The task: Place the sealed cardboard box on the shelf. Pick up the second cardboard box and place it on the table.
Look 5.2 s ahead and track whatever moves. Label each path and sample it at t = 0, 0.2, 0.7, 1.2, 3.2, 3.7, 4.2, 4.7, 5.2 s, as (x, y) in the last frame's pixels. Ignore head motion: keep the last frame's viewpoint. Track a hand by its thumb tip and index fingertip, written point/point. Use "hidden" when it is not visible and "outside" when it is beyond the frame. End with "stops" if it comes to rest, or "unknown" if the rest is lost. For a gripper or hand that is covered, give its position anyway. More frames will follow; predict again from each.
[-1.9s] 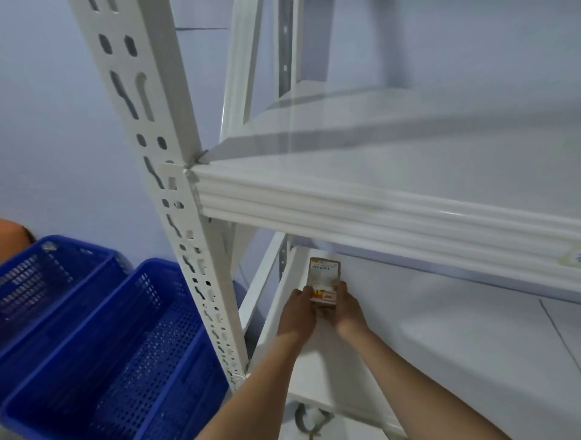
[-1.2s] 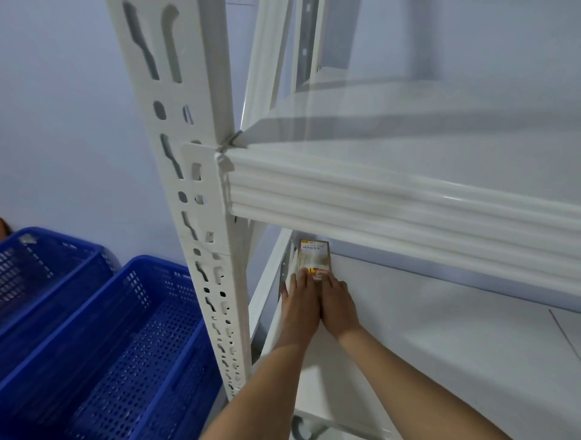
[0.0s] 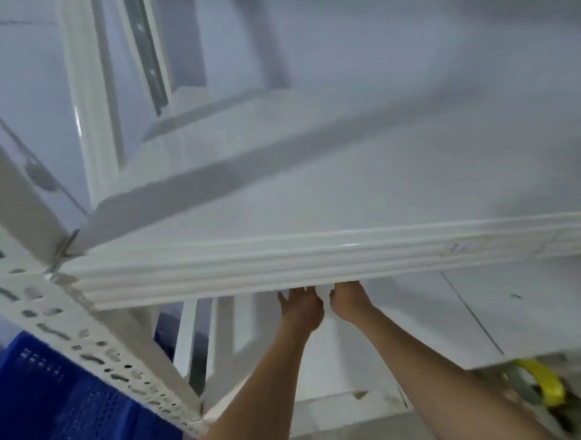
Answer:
brown taped cardboard box: hidden hidden (556, 233) (556, 233) (565, 264) (563, 265) (566, 300) (563, 315) (564, 316)
left hand: (314, 297)/(308, 273) (377, 306)/(370, 284) (557, 364)/(539, 335) outside (572, 261)/outside (546, 271)/(545, 277) (549, 295)/(547, 305) (552, 315)/(532, 310) (556, 318)/(535, 308)
right hand: (336, 293)/(336, 281) (400, 307)/(406, 283) outside outside (563, 265)/(560, 253) (570, 266)/(549, 257) outside/(576, 300) (578, 306)/(567, 306) (569, 312)/(573, 315)

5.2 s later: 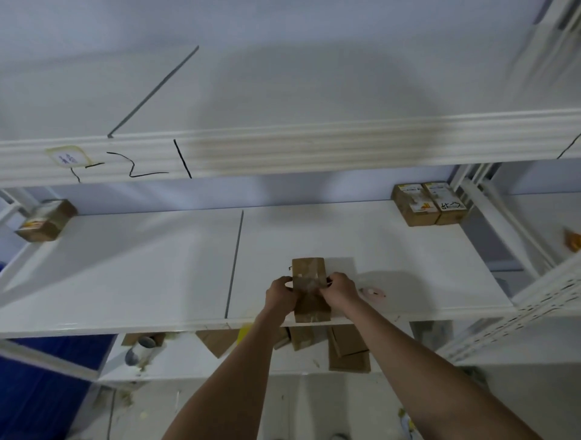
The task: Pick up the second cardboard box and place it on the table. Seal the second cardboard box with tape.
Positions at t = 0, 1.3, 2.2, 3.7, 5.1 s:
yellow tape roll: (244, 333) (244, 333) (249, 350) (251, 366) (234, 388)
small pink box cutter: (373, 294) hidden (353, 266) (265, 315) (252, 324)
left hand: (299, 290)/(295, 280) (243, 292)/(248, 296) (248, 334)/(241, 343) (247, 343)/(235, 357) (235, 369)/(229, 381)
right hand: (310, 285)/(321, 289) (361, 289)/(367, 279) (346, 270)/(351, 268) (256, 316)/(259, 317) (245, 326)/(247, 327)

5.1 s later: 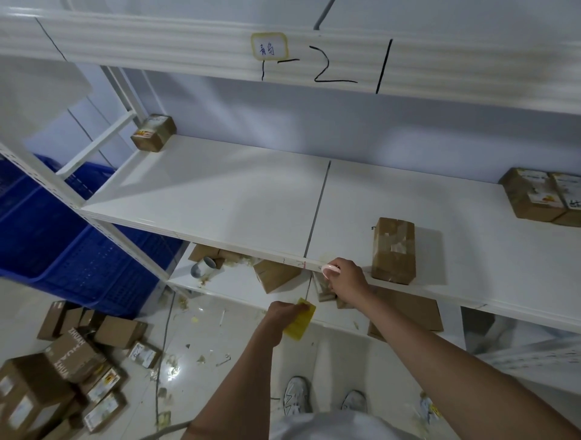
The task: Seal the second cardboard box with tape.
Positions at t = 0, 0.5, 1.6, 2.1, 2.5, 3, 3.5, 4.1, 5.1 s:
yellow tape roll: (300, 319) (288, 334) (290, 340) (292, 342) (286, 350) (340, 322) (370, 319) (370, 307) (275, 285)
small pink box cutter: (330, 269) (322, 277) (305, 301) (306, 306) (331, 306) (415, 261) (454, 280) (459, 276) (459, 276)
left hand: (308, 304)/(298, 312) (303, 305)/(281, 319) (297, 304)/(298, 313) (300, 307)/(298, 315) (297, 316)/(296, 324) (349, 292)/(349, 295) (380, 288)/(380, 292) (373, 276)/(377, 281) (283, 271)/(280, 270)
right hand: (325, 269)/(325, 271) (318, 279)/(317, 279) (304, 301)/(306, 299) (319, 308)/(315, 311) (330, 309)/(332, 313) (412, 258)/(410, 255) (454, 276)/(457, 283) (376, 280)/(378, 268) (295, 259)/(291, 263)

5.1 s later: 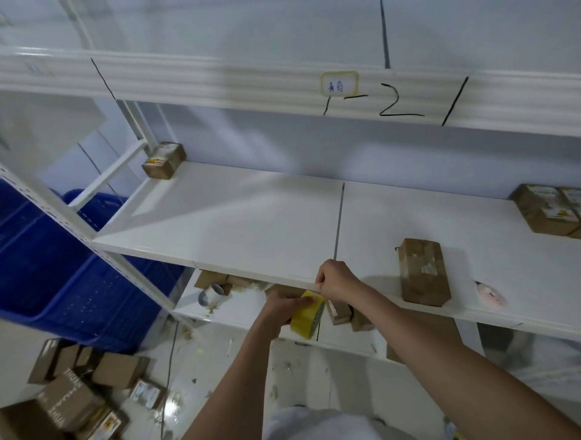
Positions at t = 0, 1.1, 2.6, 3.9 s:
yellow tape roll: (308, 314) (292, 316) (294, 304) (294, 304)
left hand: (316, 299)/(311, 298) (295, 293)/(285, 300) (352, 302)/(354, 303) (358, 313)/(359, 309)
right hand: (326, 286)/(322, 290) (309, 267)/(305, 268) (355, 299)/(351, 300) (363, 318)/(362, 316)

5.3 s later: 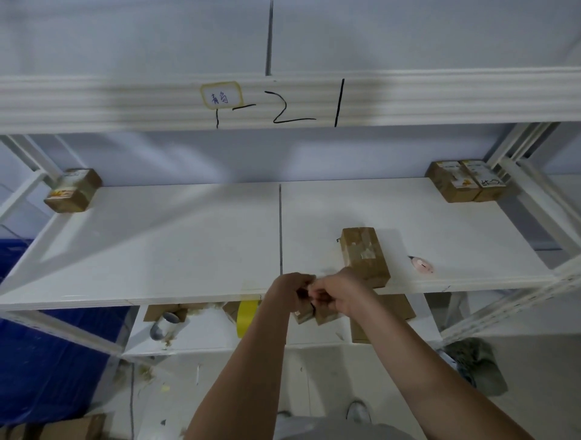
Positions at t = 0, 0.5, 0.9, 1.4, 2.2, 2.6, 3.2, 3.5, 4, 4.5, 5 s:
left hand: (313, 279)/(313, 285) (315, 242)/(315, 250) (335, 235)/(331, 239) (351, 244)/(347, 248) (341, 248)/(335, 251) (336, 252)/(335, 252) (341, 257)/(336, 261) (343, 262)/(341, 262) (339, 261)/(338, 261) (341, 261)/(339, 259) (342, 255)/(347, 259)
right hand: (312, 296)/(313, 291) (342, 268)/(344, 268) (384, 250)/(390, 247) (400, 246)/(396, 243) (393, 249)/(394, 249) (392, 253)/(391, 254) (383, 261)/(384, 259) (381, 266)/(379, 262) (379, 270)/(376, 266) (390, 257)/(385, 256) (385, 251)/(382, 256)

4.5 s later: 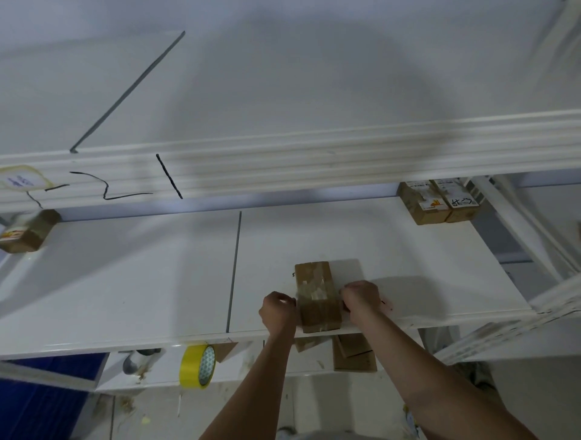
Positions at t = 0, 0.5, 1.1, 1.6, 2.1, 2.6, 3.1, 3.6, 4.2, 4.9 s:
left hand: (292, 300)/(290, 298) (291, 294)/(297, 298) (301, 295)/(299, 297) (310, 286)/(298, 297) (300, 287)/(298, 294) (310, 295)/(297, 296) (320, 309)/(307, 311) (317, 320)/(310, 305) (313, 312)/(295, 305) (194, 364)/(190, 367)
right hand: (346, 293)/(341, 292) (339, 287)/(335, 293) (333, 289)/(341, 289) (336, 283)/(340, 284) (336, 274)/(338, 275) (330, 279)/(337, 281) (322, 303)/(331, 300) (321, 317)/(322, 299) (330, 312)/(331, 294) (202, 363)/(200, 365)

